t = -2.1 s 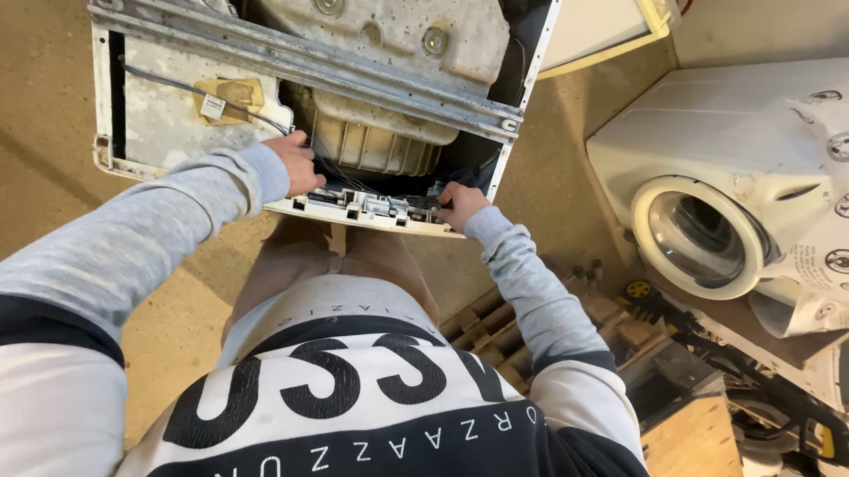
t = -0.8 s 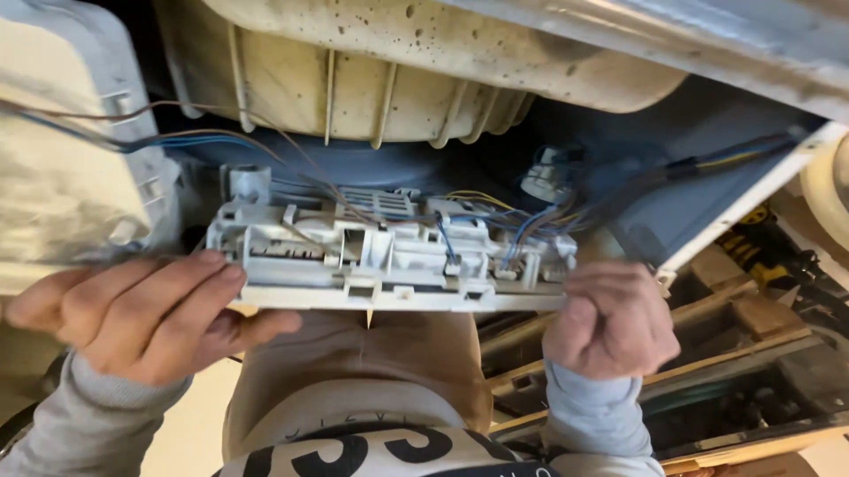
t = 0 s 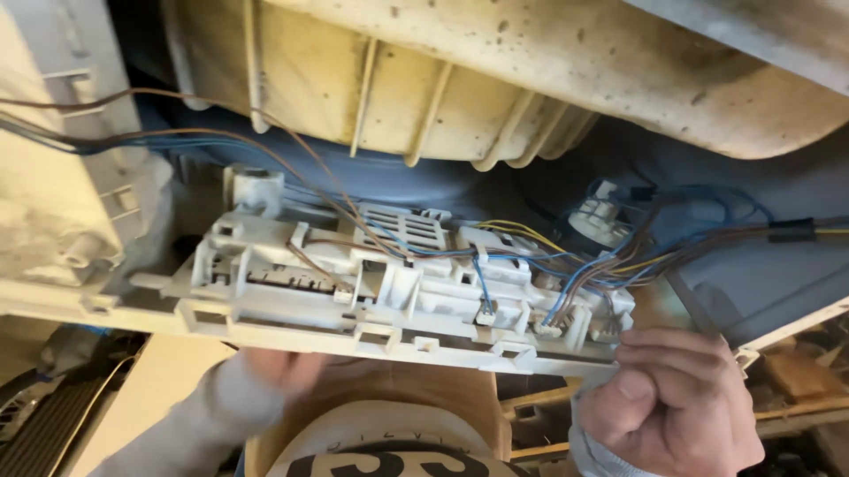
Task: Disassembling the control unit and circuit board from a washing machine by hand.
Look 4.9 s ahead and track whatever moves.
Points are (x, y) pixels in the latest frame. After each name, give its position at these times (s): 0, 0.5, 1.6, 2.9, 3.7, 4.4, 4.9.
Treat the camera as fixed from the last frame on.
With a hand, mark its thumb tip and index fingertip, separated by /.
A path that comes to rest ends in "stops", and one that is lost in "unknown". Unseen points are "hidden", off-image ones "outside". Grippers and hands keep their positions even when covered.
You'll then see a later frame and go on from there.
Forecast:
left hand: (329, 334)/(342, 317) (337, 335)/(343, 318) (378, 436)/(363, 409) (316, 334)/(270, 328) (308, 341)/(261, 332) (309, 340)/(266, 329) (314, 336)/(272, 328)
right hand: (630, 357)/(642, 365) (606, 347)/(637, 351) (611, 351)/(627, 352) (702, 301)/(813, 240) (632, 116)/(785, 28) (657, 89)/outside (624, 95)/outside

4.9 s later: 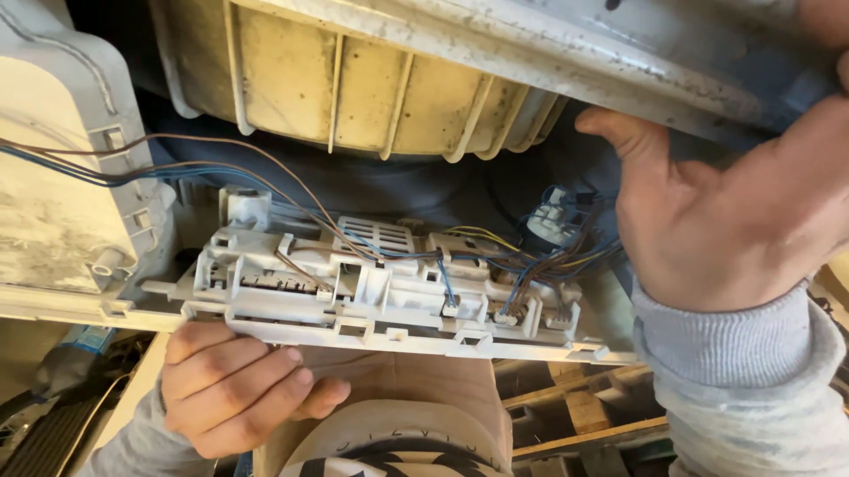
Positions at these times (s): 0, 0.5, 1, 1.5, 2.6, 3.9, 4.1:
left hand: (337, 376)/(299, 374) (341, 376)/(305, 375) (344, 374)/(303, 376) (337, 372)/(307, 379) (349, 373)/(320, 374) (305, 410)/(277, 346) (324, 381)/(279, 349)
right hand: (615, 154)/(792, 59) (644, 152)/(686, 121) (640, 161)/(723, 164) (624, 143)/(821, 84) (618, 178)/(818, 70) (601, 221)/outside (589, 195)/outside

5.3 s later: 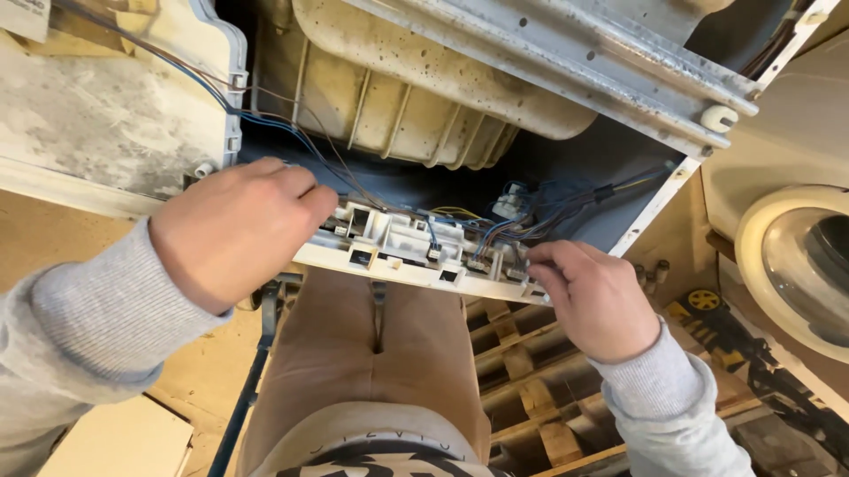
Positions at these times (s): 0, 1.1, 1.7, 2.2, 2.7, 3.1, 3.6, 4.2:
white control unit with green circuit board: (395, 236) (397, 239) (395, 240) (395, 240) (403, 233) (404, 230) (402, 229) (409, 221)
left hand: (284, 228)/(314, 203) (273, 215)/(312, 183) (347, 245)/(329, 209) (344, 251)/(341, 206) (345, 241)/(351, 194) (331, 243)/(334, 208) (306, 227)/(327, 211) (290, 228)/(312, 196)
right hand: (534, 268)/(533, 254) (518, 265)/(533, 255) (486, 262)/(512, 217) (485, 266)/(516, 216) (489, 279)/(484, 224) (482, 277)/(440, 205) (481, 273)/(443, 204) (487, 264)/(454, 199)

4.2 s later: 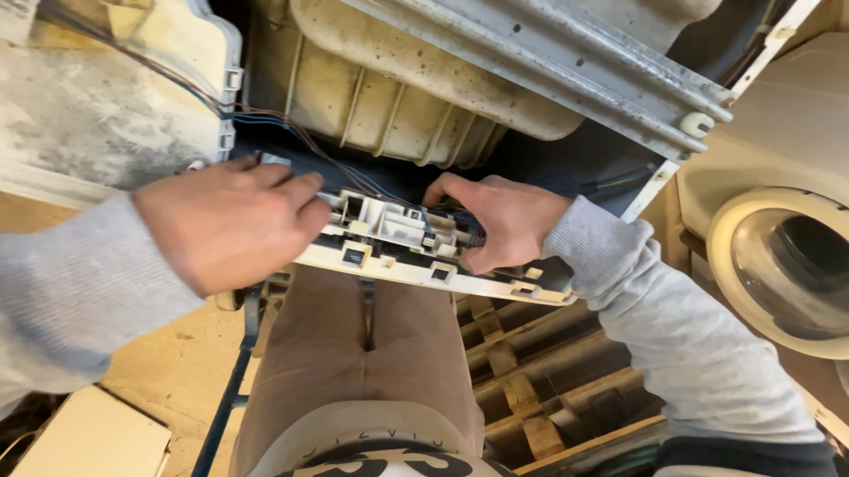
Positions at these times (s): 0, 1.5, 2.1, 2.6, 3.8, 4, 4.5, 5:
white control unit with green circuit board: (387, 223) (393, 210) (394, 202) (408, 188) (405, 193) (412, 192) (410, 188) (430, 187)
clear plastic light guide strip: hidden hidden hidden hidden (315, 188) (315, 187) (319, 185) (343, 189)
left hand: (267, 233)/(288, 201) (289, 215)/(293, 186) (294, 202)/(300, 171) (294, 178)/(305, 159) (305, 181)/(295, 149) (304, 178)/(304, 139) (209, 166)/(192, 120) (243, 264)/(217, 178)
right hand: (465, 259)/(430, 198) (547, 280)/(526, 254) (567, 258)/(536, 235) (567, 213)/(557, 201) (523, 242)/(548, 170) (567, 194)/(573, 171) (607, 179)/(597, 167) (620, 165)/(597, 156)

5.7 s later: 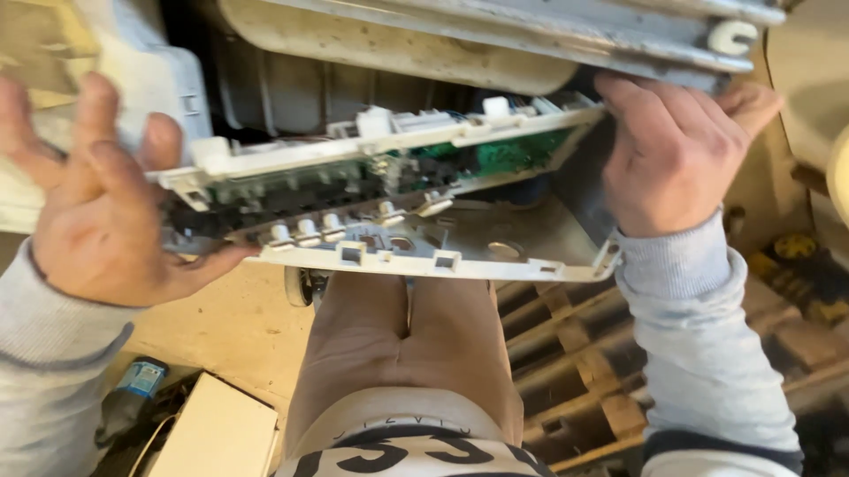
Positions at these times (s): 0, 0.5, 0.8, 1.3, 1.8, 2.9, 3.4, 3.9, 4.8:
white control unit with green circuit board: (378, 166) (392, 189) (391, 186) (387, 180) (368, 193) (297, 233) (296, 228) (291, 243) (294, 238)
clear plastic light guide strip: (285, 184) (312, 198) (312, 190) (315, 178) (293, 192) (213, 215) (204, 214) (213, 197) outside
left hand: (227, 243)/(116, 124) (265, 265)/(154, 175) (268, 277)/(147, 166) (275, 277)/(179, 148) (271, 270)/(178, 170) (254, 272)/(163, 175) (254, 279)/(162, 179) (245, 283)/(150, 184) (243, 288)/(145, 190)
right hand: (645, 124)/(610, 110) (653, 118)/(609, 109) (650, 123)/(613, 110) (649, 118)/(608, 103) (453, 183)/(458, 162) (247, 205)/(230, 194) (236, 206)/(212, 197) (242, 195)/(223, 183) outside

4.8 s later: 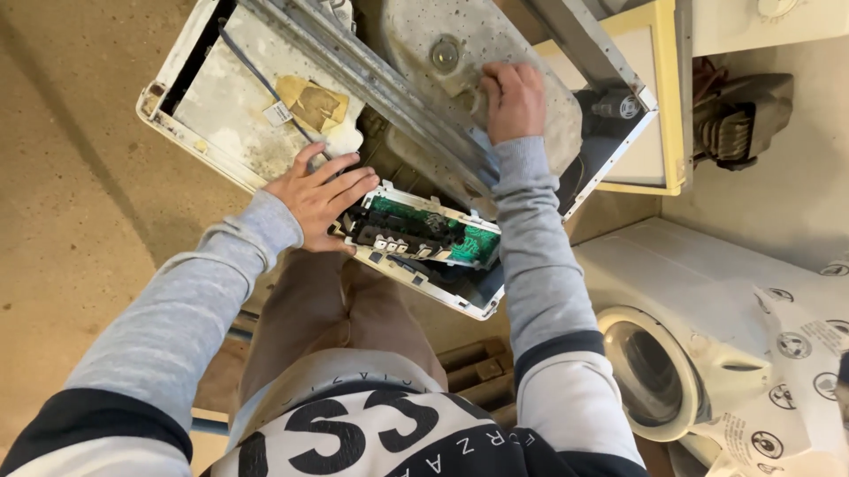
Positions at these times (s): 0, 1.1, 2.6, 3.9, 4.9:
white control unit with green circuit board: (422, 231) (434, 225) (454, 230) stops
left hand: (347, 251)/(373, 177) (360, 245)/(382, 173) (393, 253)/(404, 184) (390, 241)/(403, 176) (391, 245)/(399, 176)
right hand: (486, 80)/(488, 70) (472, 229)/(478, 223) (477, 237)/(481, 227) (504, 239)/(503, 231) (484, 235)/(492, 235)

